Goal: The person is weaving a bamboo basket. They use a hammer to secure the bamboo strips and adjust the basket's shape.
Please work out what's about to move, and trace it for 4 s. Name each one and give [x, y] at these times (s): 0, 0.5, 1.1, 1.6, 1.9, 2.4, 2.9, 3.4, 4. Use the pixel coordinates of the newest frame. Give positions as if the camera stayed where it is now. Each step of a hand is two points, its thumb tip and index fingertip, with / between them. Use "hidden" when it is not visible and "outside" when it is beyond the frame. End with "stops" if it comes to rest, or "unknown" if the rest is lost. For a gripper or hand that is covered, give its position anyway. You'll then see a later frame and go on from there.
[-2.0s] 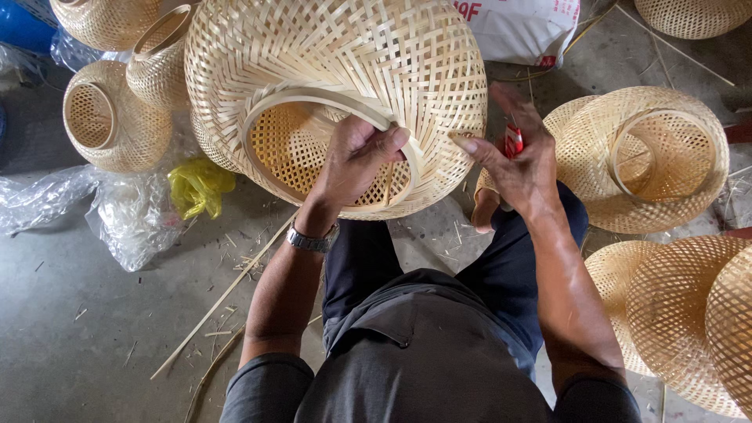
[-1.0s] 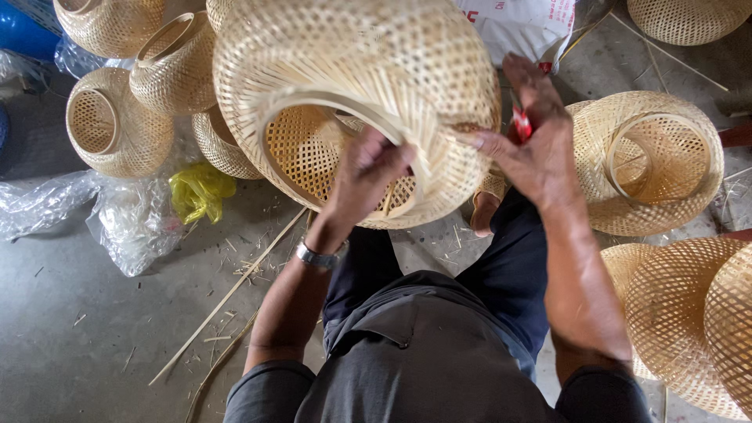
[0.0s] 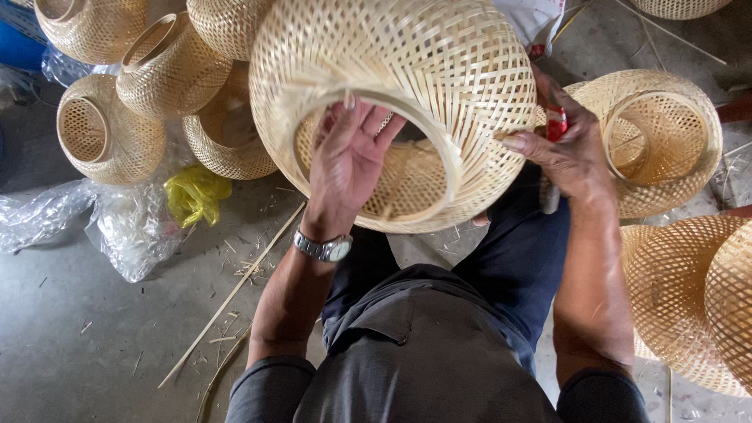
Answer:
round woven bamboo basket: [394, 108] [351, 104] [304, 94] [313, 90] [333, 100] [362, 105] [342, 98] [333, 100] [381, 79]
knife with red-wrapped blade: [555, 139] [510, 166] [480, 202] [499, 135] [498, 127] [513, 165] [492, 237] [475, 233] [461, 232]
left hand: [348, 107]/[360, 93] [368, 89]/[356, 45] [370, 101]/[353, 56] [398, 141]/[390, 100] [423, 164]/[417, 121] [357, 124]/[357, 101] [395, 119]/[403, 105] [416, 129]/[415, 123] [453, 154]/[448, 148]
right hand: [508, 140]/[529, 72] [472, 155]/[490, 106] [419, 209]/[428, 151] [447, 141]/[484, 71] [452, 137]/[479, 58] [473, 159]/[499, 85] [481, 212]/[476, 200] [468, 219]/[462, 216] [463, 187]/[454, 203]

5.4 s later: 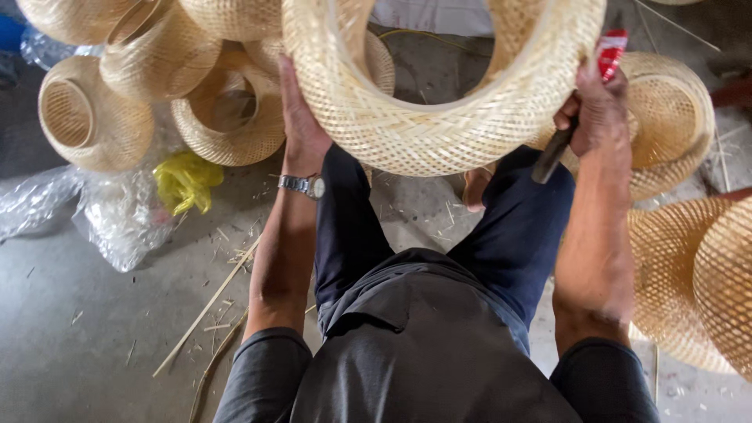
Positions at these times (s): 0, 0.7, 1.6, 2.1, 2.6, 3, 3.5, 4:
round woven bamboo basket: [441, 47] [409, 44] [409, 118] [340, 17] hidden hidden hidden hidden
knife with red-wrapped blade: [578, 108] [563, 123] [485, 222] [463, 211] [449, 204] [443, 208] [445, 208] [475, 191]
left hand: [280, 66]/[315, 39] [252, 95]/[286, 57] [298, 153]/[306, 115] [256, 70]/[284, 51] outside [373, 147]/[378, 147] [394, 193]/[394, 191] [394, 198]/[398, 197]
right hand: [584, 60]/[585, 74] [558, 110]/[561, 81] [518, 168]/[493, 178] [473, 170]/[448, 170] [440, 177]/[432, 171] [428, 186]/[424, 180] [430, 187]/[428, 184] [471, 162]/[458, 153]

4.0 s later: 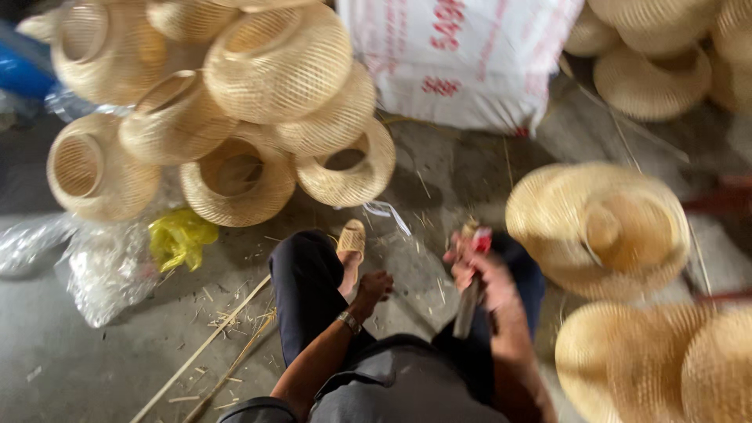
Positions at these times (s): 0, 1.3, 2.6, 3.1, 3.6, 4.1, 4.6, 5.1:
round woven bamboo basket: [611, 230] [652, 223] [515, 139] [462, 180] [435, 152] [436, 167] [438, 167] [515, 215]
knife with red-wrapped blade: [474, 276] [612, 245] [527, 273] [500, 294] [523, 307] [506, 303] [505, 294] [471, 337]
left hand: [393, 272]/[397, 271] [409, 284]/[408, 286] [452, 233]/[465, 185] [431, 135]/[458, 132] [364, 92]/[390, 80] [352, 80]/[382, 64] [461, 167]/[469, 177] [450, 298]/[463, 286]
right hand: [470, 249]/[458, 238] [577, 234]/[605, 232] [491, 256]/[499, 240] [480, 290]/[464, 267] [515, 276]/[504, 265] [505, 269]/[492, 272] [518, 257]/[486, 258] [511, 264]/[480, 249]

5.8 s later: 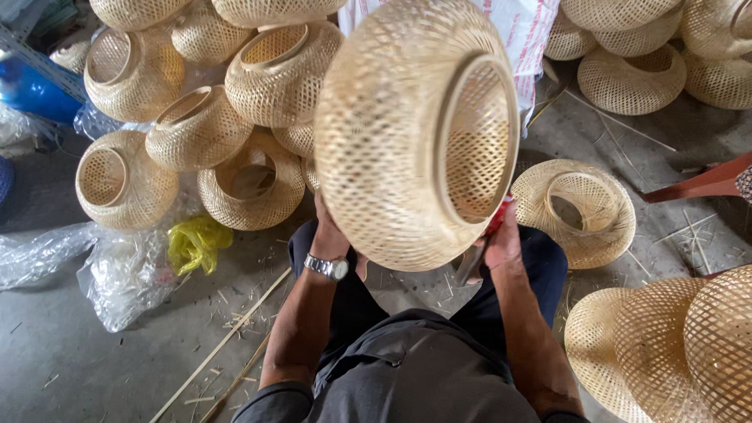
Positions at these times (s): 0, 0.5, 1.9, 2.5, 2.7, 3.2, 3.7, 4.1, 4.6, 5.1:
round woven bamboo basket: [416, 133] [400, 146] [349, 180] [328, 179] [322, 178] [314, 183] [309, 186] [308, 184] [303, 180] [315, 181]
knife with red-wrapped blade: [485, 235] [481, 255] [461, 213] [471, 211] [473, 224] [433, 221] [422, 217] [436, 220] [451, 224] [438, 220]
left hand: [330, 174]/[352, 161] [319, 187]/[336, 167] [235, 203]/[241, 184] [402, 225]/[390, 216] [405, 217]/[395, 207] [408, 233]/[407, 210] [411, 234]/[405, 220] [398, 238]/[404, 208] [401, 219]/[393, 188] [379, 196]/[393, 194]
right hand: [518, 202]/[486, 197] [524, 201]/[496, 179] [450, 198]/[448, 193] [472, 179]/[470, 166] [487, 195]/[471, 175] [418, 227]/[429, 183] [409, 218]/[413, 182] [418, 213]/[406, 192] [423, 204]/[440, 176] [399, 225]/[429, 171]

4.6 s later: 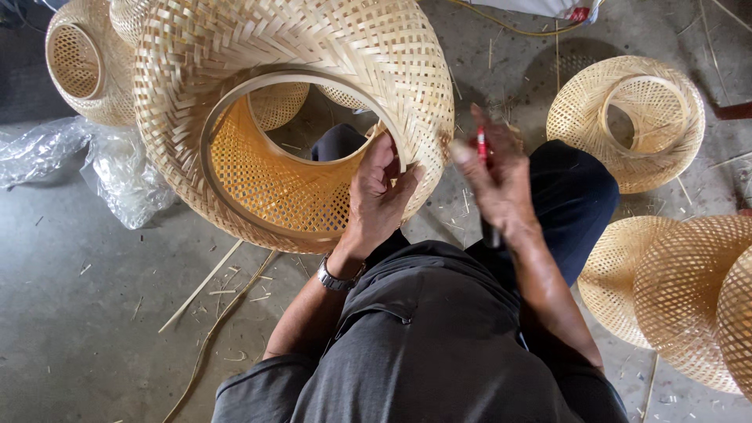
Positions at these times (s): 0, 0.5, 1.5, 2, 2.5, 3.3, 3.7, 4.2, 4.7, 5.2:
round woven bamboo basket: [295, 115] [310, 117] [334, 117] [329, 116] [340, 117] [426, 51] [413, 59] [405, 63] [390, 82] [384, 92]
knife with red-wrapped blade: [485, 174] [470, 172] [444, 198] [434, 204] [439, 205] [525, 187] [517, 184] [533, 181] [550, 178] [514, 181]
left hand: [422, 169]/[413, 128] [395, 141]/[414, 137] [406, 163]/[420, 162] [410, 164]/[421, 164] [392, 114]/[401, 118] [389, 47]/[395, 51] [377, 48]/[367, 60] [375, 53]/[375, 50] [360, 63]/[360, 64] [365, 78]/[359, 79]
right hand: [451, 148]/[476, 107] [419, 176]/[464, 104] [422, 183]/[439, 172] [414, 192]/[431, 177] [422, 197]/[439, 179] [501, 188]/[546, 117] [484, 191]/[530, 122] [509, 159]/[532, 118] [505, 151]/[531, 126] [472, 159]/[497, 130]

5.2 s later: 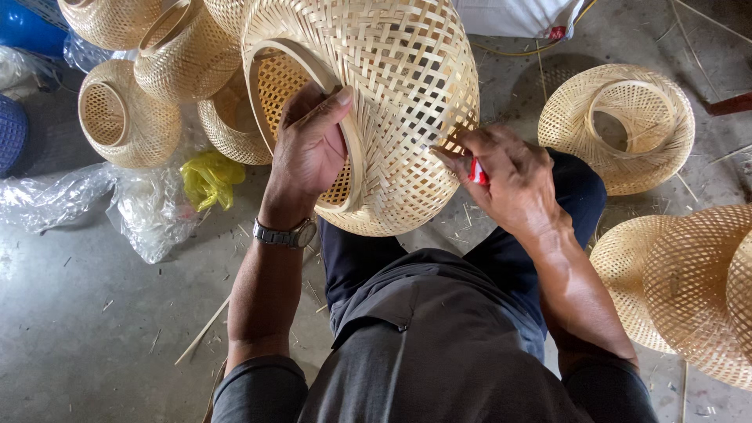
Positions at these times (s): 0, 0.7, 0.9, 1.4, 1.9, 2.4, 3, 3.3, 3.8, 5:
round woven bamboo basket: [360, 108] [356, 102] [362, 106] [362, 110] [331, 103] [334, 96] [338, 91] [297, 79] [285, 82] [303, 107]
knife with red-wrapped blade: [484, 176] [506, 174] [481, 177] [484, 183] [480, 180] [489, 150] [489, 163] [486, 176] [492, 167] [482, 161]
left hand: [341, 97]/[337, 99] [328, 80]/[331, 81] [339, 91]/[335, 96] [343, 95]/[339, 101] [356, 113]/[358, 109] [307, 103]/[371, 103] [316, 82]/[324, 66] [326, 80]/[328, 49] [359, 94]/[364, 71] [379, 115]/[383, 103]
right hand: [446, 160]/[463, 132] [455, 157]/[480, 124] [435, 159]/[455, 132] [439, 182]/[453, 144] [445, 164]/[452, 127] [447, 157]/[473, 74] [450, 161]/[476, 103] [455, 160]/[465, 130] [453, 148]/[467, 118] [414, 148]/[394, 112]

